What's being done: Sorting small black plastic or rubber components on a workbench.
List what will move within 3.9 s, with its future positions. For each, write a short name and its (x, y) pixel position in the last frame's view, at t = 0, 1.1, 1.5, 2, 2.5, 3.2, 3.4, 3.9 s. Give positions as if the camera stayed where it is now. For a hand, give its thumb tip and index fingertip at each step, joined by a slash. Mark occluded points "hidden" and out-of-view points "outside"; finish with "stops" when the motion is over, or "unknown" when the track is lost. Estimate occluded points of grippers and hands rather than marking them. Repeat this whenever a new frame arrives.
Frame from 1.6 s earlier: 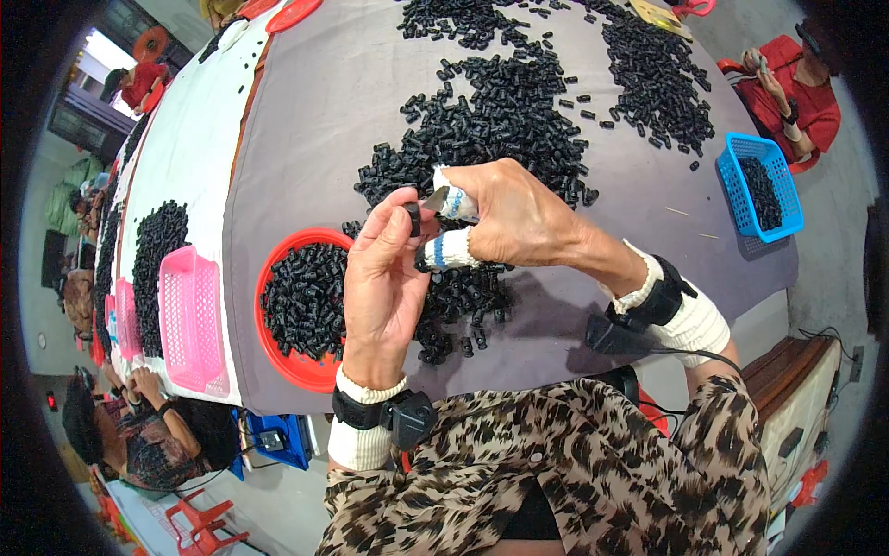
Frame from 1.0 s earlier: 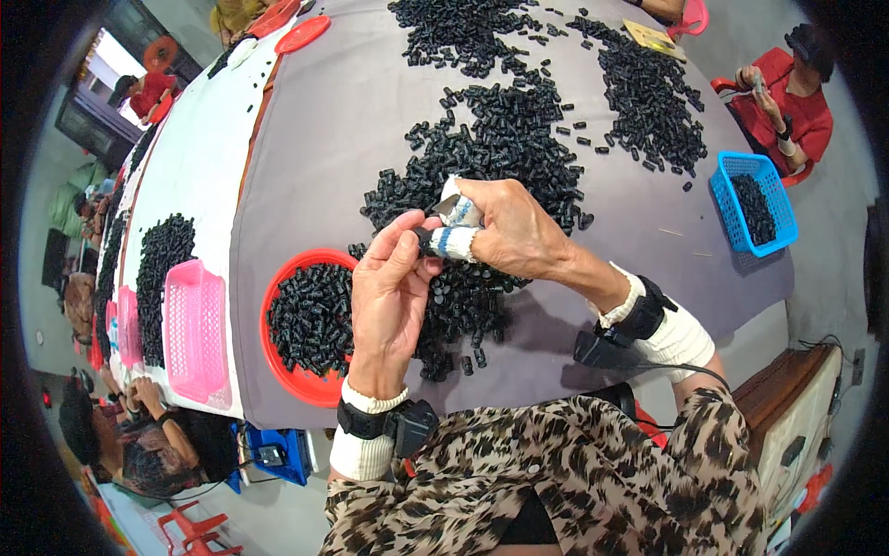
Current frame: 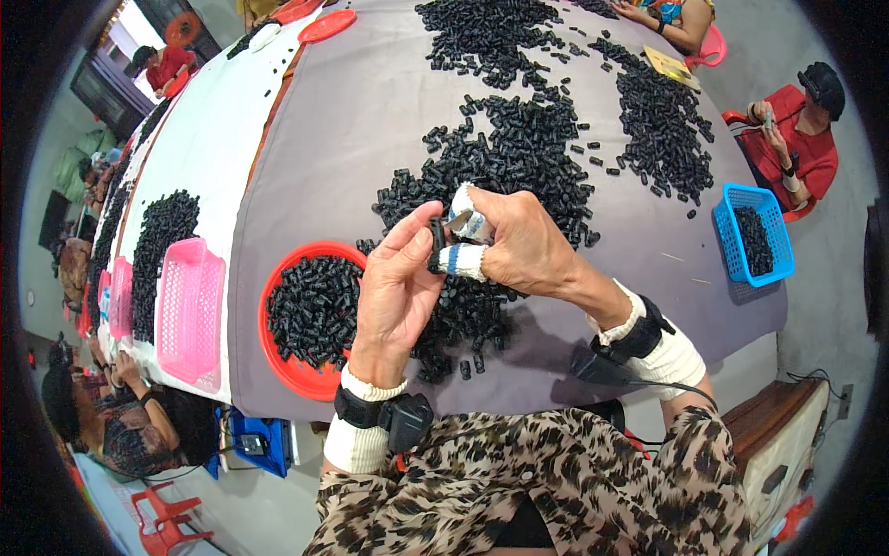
small metal trimming blade: (460, 221) (444, 229) (446, 231) (448, 229) (451, 233) (450, 251) (456, 234) (455, 231)
small black cylindrical component: (438, 235) (443, 249) (446, 251) (447, 252) (450, 255) (450, 264) (448, 253) (443, 248)
left hand: (424, 229)/(434, 204) (423, 240)/(437, 210) (426, 239)/(439, 212) (429, 243)/(439, 214) (432, 244)/(442, 217) (436, 250)/(443, 223) (432, 244)/(440, 216) (440, 252)/(442, 223)
right hand: (445, 253)/(471, 223) (446, 278)/(469, 243) (455, 271)/(468, 249) (455, 274)/(472, 249) (455, 275)/(469, 251) (465, 276)/(471, 257) (457, 279)/(470, 255) (454, 279)/(470, 248)

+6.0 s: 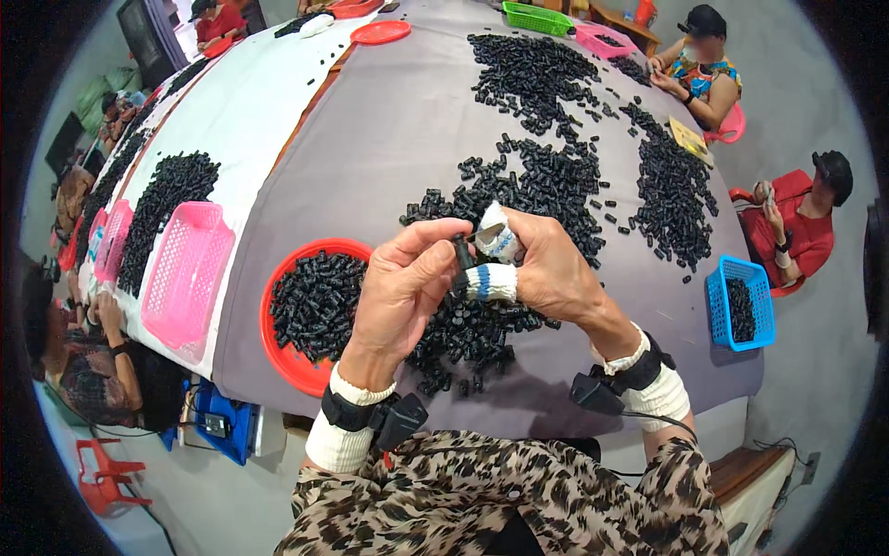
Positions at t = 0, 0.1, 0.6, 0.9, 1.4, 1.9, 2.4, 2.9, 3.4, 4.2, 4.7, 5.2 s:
small metal trimming blade: (488, 234) (488, 232) (501, 225) (486, 230) (478, 241) (479, 246) (481, 252) (487, 256) (493, 251) (493, 255) (502, 251) (501, 246)
small black cylindrical component: (463, 253) (463, 252) (470, 244) (465, 249) (470, 259) (475, 263) (478, 270) (482, 268) (483, 270) (488, 273) stops
left hand: (443, 244)/(459, 224) (446, 241)/(459, 217) (462, 241)/(470, 215) (449, 246)/(464, 218) (454, 246)/(470, 226) (460, 248)/(476, 229) (465, 252)/(479, 235) (470, 250)/(481, 234) (468, 254)/(483, 234) (474, 254)/(490, 238) (478, 256)/(494, 237) (482, 255)/(491, 239)
right hand: (461, 282)/(482, 252) (460, 278)/(482, 251) (475, 267)/(492, 239) (468, 274)/(487, 248) (478, 277)/(495, 258) (470, 289)/(487, 254) (483, 284)/(492, 267) (482, 289)/(486, 266) (491, 291)/(502, 273) (489, 294)/(506, 270) (489, 299)/(501, 274) (494, 285)/(507, 263)

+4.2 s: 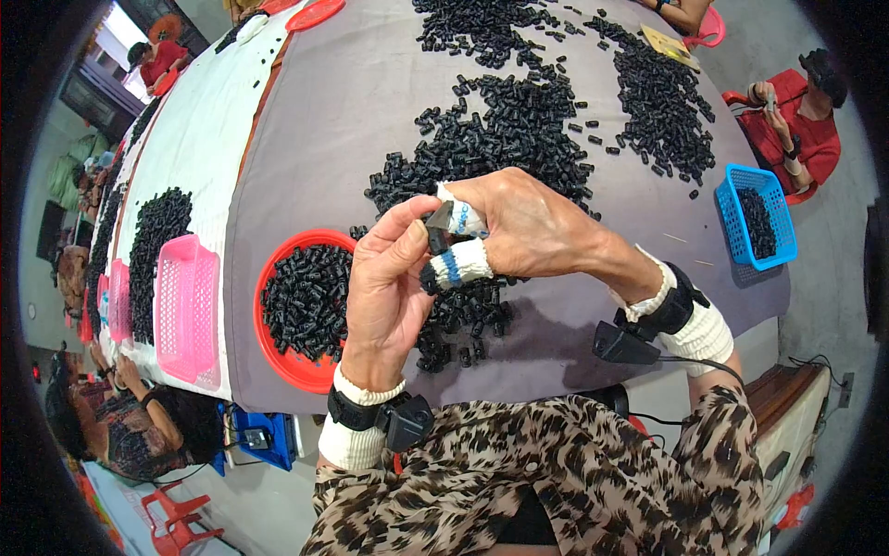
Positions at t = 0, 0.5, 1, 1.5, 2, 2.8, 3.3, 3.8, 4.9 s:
small metal trimming blade: (439, 217) (448, 210) (446, 204) (441, 216) (442, 221) (446, 207) (433, 207) (428, 221) (510, 192)
left hand: (412, 223)/(430, 198) (416, 223)/(435, 196) (424, 221)/(434, 198) (415, 222)/(432, 198) (421, 225)/(434, 203) (413, 221)/(426, 198) (408, 218)/(422, 201) (404, 222)/(419, 205) (478, 272)/(478, 260)
right hand: (442, 264)/(460, 230) (443, 269)/(456, 236) (445, 252)/(461, 221) (445, 264)/(463, 235) (443, 266)/(462, 240) (445, 263)/(459, 233) (432, 256)/(447, 226) (441, 256)/(450, 237) (523, 216)/(527, 212)

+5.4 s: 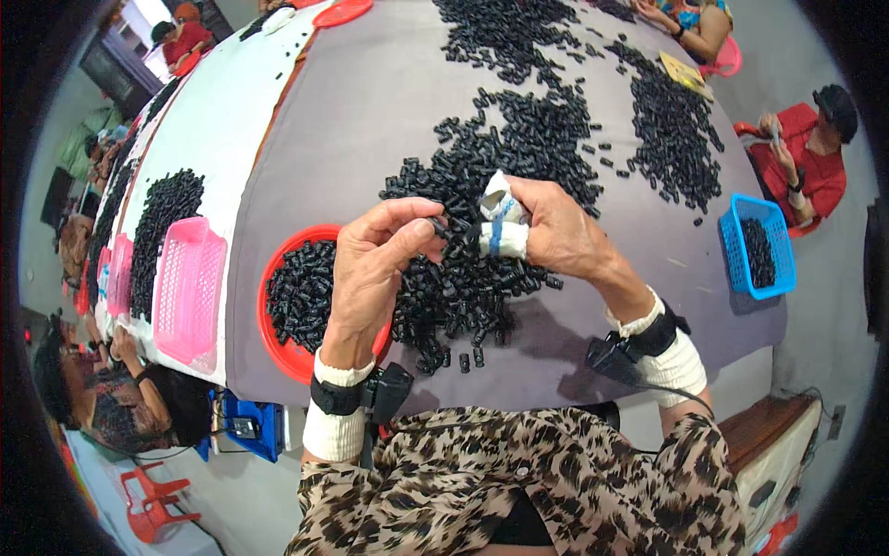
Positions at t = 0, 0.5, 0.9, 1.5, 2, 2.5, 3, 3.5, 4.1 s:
small metal trimming blade: (492, 200) (459, 198) (467, 194) (485, 183) (475, 204) (457, 201) (449, 211) (452, 220) (454, 206)
small black cylindrical component: (438, 228) (405, 225) (415, 219) (418, 221) (434, 215) (431, 222) (438, 231) (445, 239) (437, 224)
left hand: (428, 224)/(434, 208) (397, 227)/(404, 201) (401, 215)/(407, 202) (404, 220)/(418, 193) (413, 210)/(426, 191) (407, 208)/(425, 187) (418, 216)/(433, 196) (428, 216)/(442, 200) (424, 219)/(434, 197)
right hand: (480, 235)/(485, 223) (429, 246)/(446, 221) (432, 233)/(444, 205) (455, 233)/(465, 196) (442, 233)/(464, 204) (441, 239)/(446, 223) (437, 268)/(461, 238) (443, 270)/(444, 235) (442, 253)/(467, 229)

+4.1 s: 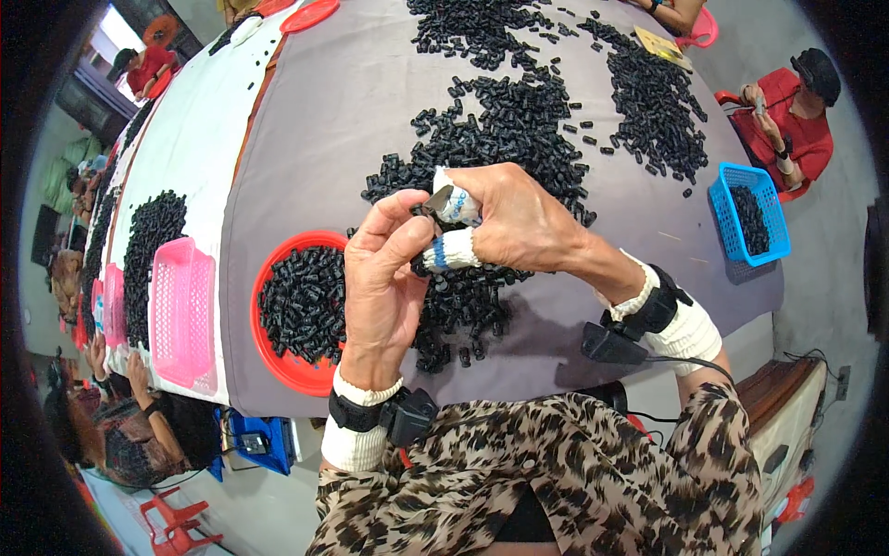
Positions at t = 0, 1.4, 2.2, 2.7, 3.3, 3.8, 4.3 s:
small metal trimming blade: (439, 199) (438, 217) (440, 218) (441, 230) (447, 230) (442, 219) (474, 182)
small black cylindrical component: (424, 220) (434, 237) (435, 240) (439, 246) (441, 240) (434, 239) hidden
left hand: (410, 215)/(418, 192) (415, 227)/(425, 197) (417, 230)/(427, 201) (420, 231)/(431, 204) (425, 231)/(433, 203) (434, 234)/(433, 207) (305, 275)/(297, 260)
right hand: (431, 249)/(455, 221) (447, 258)/(460, 235) (443, 267)/(463, 239) (451, 262)/(463, 240) (468, 255)/(469, 238) (446, 259)/(462, 234) (488, 202)/(495, 206)

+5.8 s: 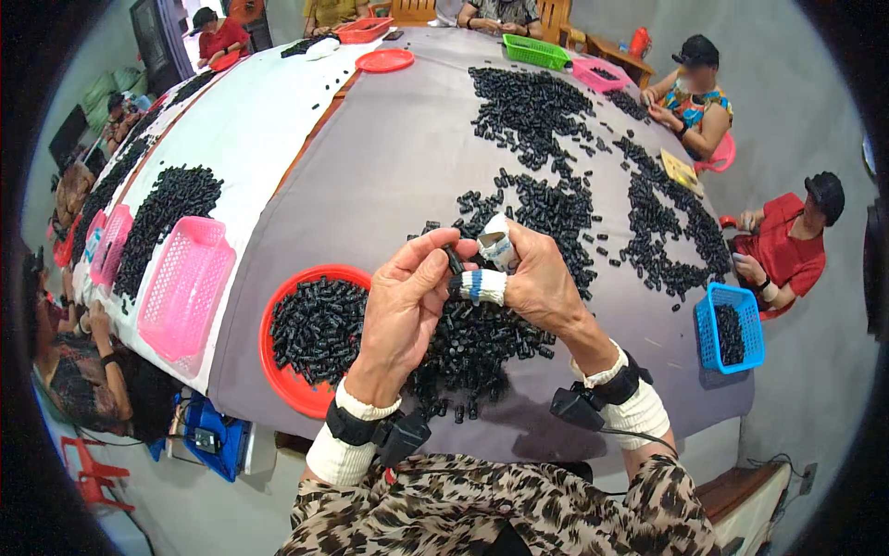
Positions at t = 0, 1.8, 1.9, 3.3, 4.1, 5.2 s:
small metal trimming blade: (489, 239) (479, 280) (481, 277) (491, 276) stops
small black cylindrical component: (453, 260) (469, 288) (470, 289) (479, 283) (480, 298) (483, 298)
left hand: (435, 250)/(452, 232) (458, 269)/(471, 256) (458, 269)/(471, 256) (477, 287)/(484, 265) (468, 281)/(484, 265) (473, 280)/(484, 268)
right hand: (458, 278)/(479, 255) (467, 313)/(482, 295) (468, 312)/(482, 294) (480, 311)/(498, 289) (473, 319)/(486, 292) (481, 317)/(495, 297)

